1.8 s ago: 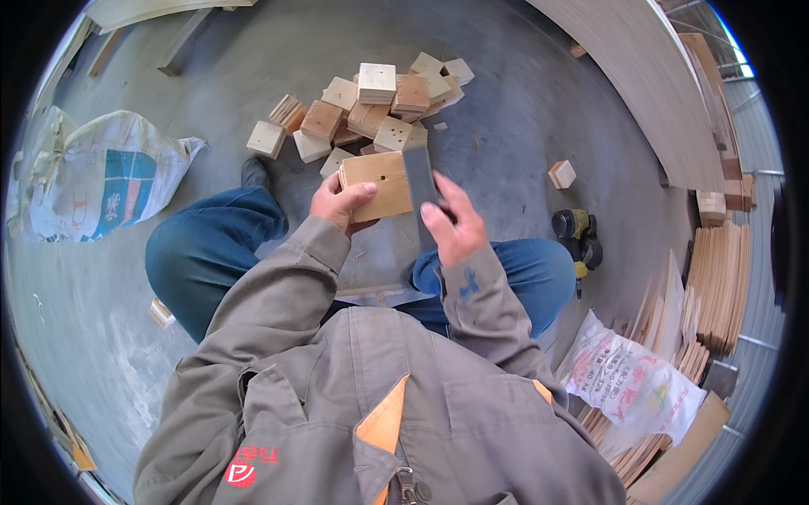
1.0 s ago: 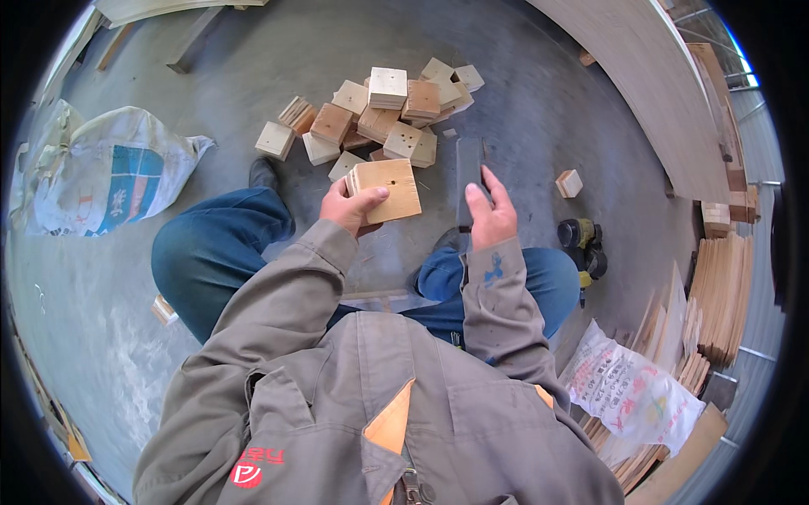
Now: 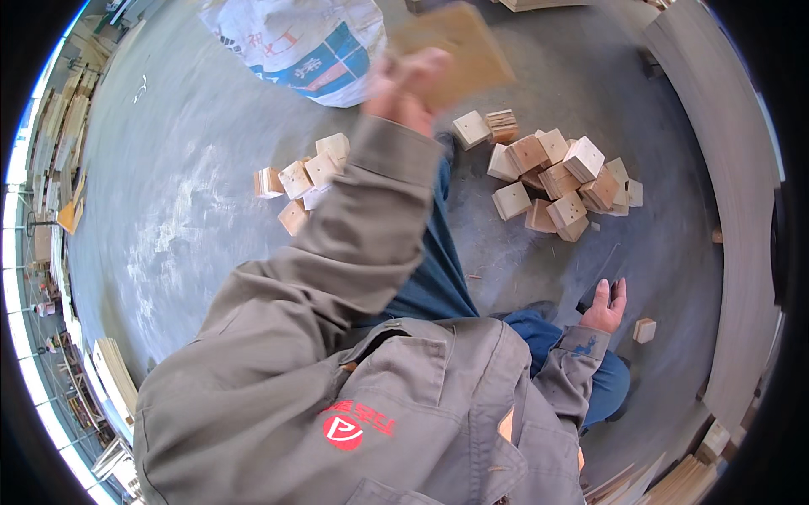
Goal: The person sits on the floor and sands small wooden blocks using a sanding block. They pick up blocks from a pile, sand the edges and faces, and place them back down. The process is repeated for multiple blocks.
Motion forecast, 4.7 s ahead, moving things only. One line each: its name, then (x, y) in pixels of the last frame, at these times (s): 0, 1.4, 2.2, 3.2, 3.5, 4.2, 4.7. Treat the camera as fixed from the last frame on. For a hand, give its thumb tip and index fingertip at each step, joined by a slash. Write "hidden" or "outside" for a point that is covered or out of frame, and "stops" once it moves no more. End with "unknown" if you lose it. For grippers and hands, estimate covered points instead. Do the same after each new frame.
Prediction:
dark gray sanding block: (599, 278) (578, 280) (584, 275) (626, 299) (620, 291) (616, 294) (616, 297)
tan plywood block: (453, 56) (309, 223) (302, 217) hidden hidden hidden hidden
reddish-brown plywood block: (527, 154) (527, 154) (527, 154) (527, 154) (527, 154) (520, 155) (512, 160)
left hand: (430, 63)/(418, 48) (296, 230)/(301, 229) (300, 231)/(306, 237) (365, 57)/(366, 51) (508, 64)/(484, 36) (514, 175)/(496, 132) (508, 173)/(489, 143)
right hand: (606, 282)/(621, 278) (577, 285)/(594, 277) (586, 279)/(602, 271) (625, 306)/(637, 301) (618, 300)/(633, 294) (616, 309)/(627, 299) (615, 311)/(627, 300)

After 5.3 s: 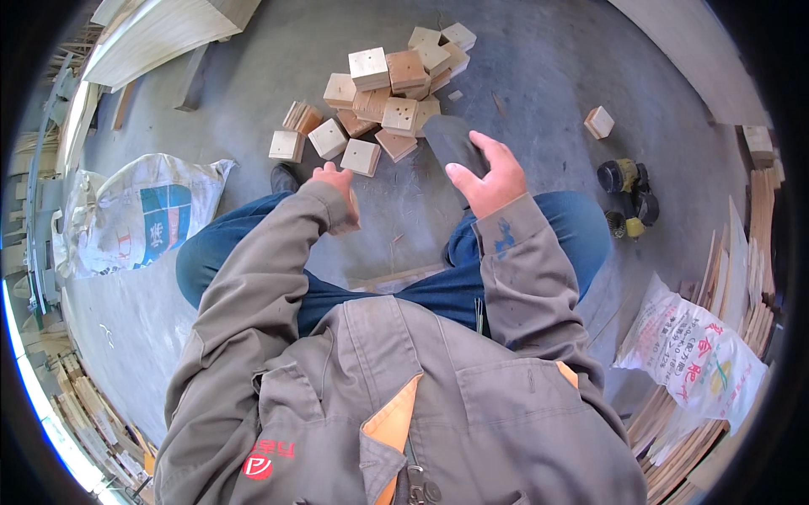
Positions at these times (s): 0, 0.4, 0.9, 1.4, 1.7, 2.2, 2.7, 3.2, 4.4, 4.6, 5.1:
dark gray sanding block: (455, 154) (421, 167) (423, 165) (416, 160) (418, 158) (380, 153) (380, 154) (409, 151) (408, 146) (403, 164) (409, 153)
reddish-brown plywood block: (346, 215) (383, 187) (385, 169) (374, 160) (371, 158) (354, 162) (352, 163) (365, 158) (376, 165) (363, 158) (373, 164)
left hand: (353, 221)/(343, 179) (375, 203)/(353, 157) (345, 156)/(341, 144) (339, 152)/(371, 145) (336, 154)/(364, 141) (344, 159)/(366, 146) (339, 158)/(360, 145) (326, 153)/(358, 142) (368, 167)/(372, 161) (361, 162)/(364, 157) (372, 166)/(369, 160)
right hand: (454, 168)/(475, 134) (422, 162)/(427, 152) (429, 152)/(422, 150) (421, 152)/(418, 143) (423, 151)/(425, 140) (384, 180)/(396, 141) (384, 179)/(397, 140) (417, 151)/(420, 133) (408, 163)/(421, 136) (405, 175)/(418, 146) (409, 165)/(423, 137)

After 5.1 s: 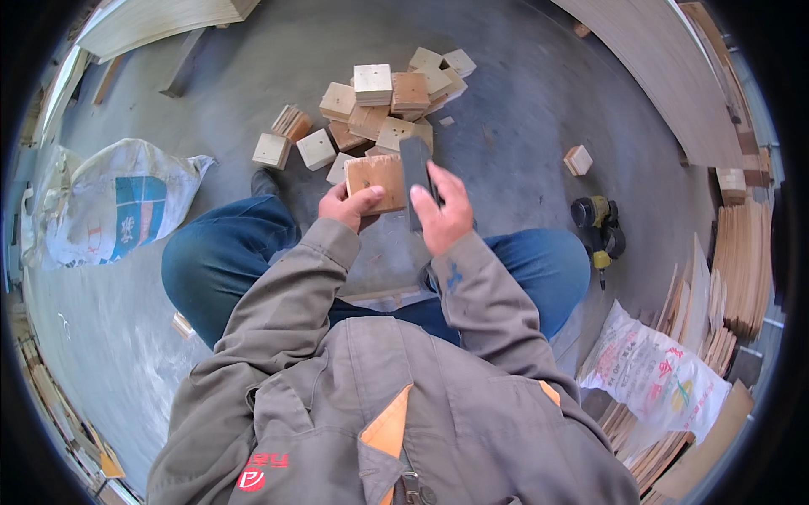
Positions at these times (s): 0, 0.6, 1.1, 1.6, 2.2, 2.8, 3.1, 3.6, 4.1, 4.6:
dark gray sanding block: (417, 181) (427, 176) (416, 185) (468, 160) (418, 178) (414, 185) (412, 182) (416, 180) (416, 182) (437, 171)
reddish-brown plywood block: (375, 184) (384, 193) (375, 185) (400, 200) (371, 185) (362, 177) (374, 190) (378, 194) stops
left hand: (377, 188)/(370, 180) (381, 195)/(377, 186) (371, 187)/(367, 181) (395, 206)/(399, 188) (348, 174)/(358, 162) (357, 176)/(358, 169) (369, 189)/(371, 182) (376, 193)/(375, 185) (376, 192)/(380, 180) (379, 195)/(375, 187)
right hand: (417, 193)/(432, 166) (424, 193)/(440, 167) (413, 200)/(428, 172) (468, 162)/(478, 151) (426, 185)/(428, 162) (417, 193)/(419, 171) (414, 195)/(423, 169) (417, 192)/(430, 167) (419, 194)/(432, 169) (437, 178)/(447, 158)

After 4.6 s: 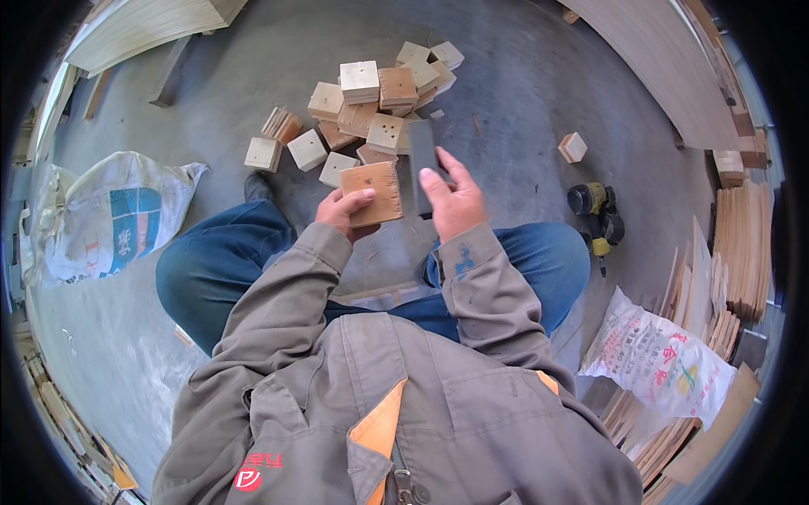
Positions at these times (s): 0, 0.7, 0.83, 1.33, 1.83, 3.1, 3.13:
dark gray sanding block: (425, 165) (407, 168) (393, 198) (394, 200) (388, 195) (434, 167) (434, 167)
reddish-brown plywood block: (372, 193) (368, 199) (351, 185) (350, 183) (350, 186) (381, 204) (379, 201)
left hand: (368, 193)/(365, 186) (372, 194)/(365, 187) (356, 183)/(350, 179) (353, 182)/(349, 178) (353, 183)/(349, 181) (380, 221)/(368, 179) (380, 221)/(364, 175)
right hand: (424, 173)/(435, 152) (398, 192)/(411, 160) (388, 224)/(397, 187) (391, 224)/(399, 187) (385, 224)/(393, 187) (439, 167)/(444, 150) (438, 168)/(442, 151)

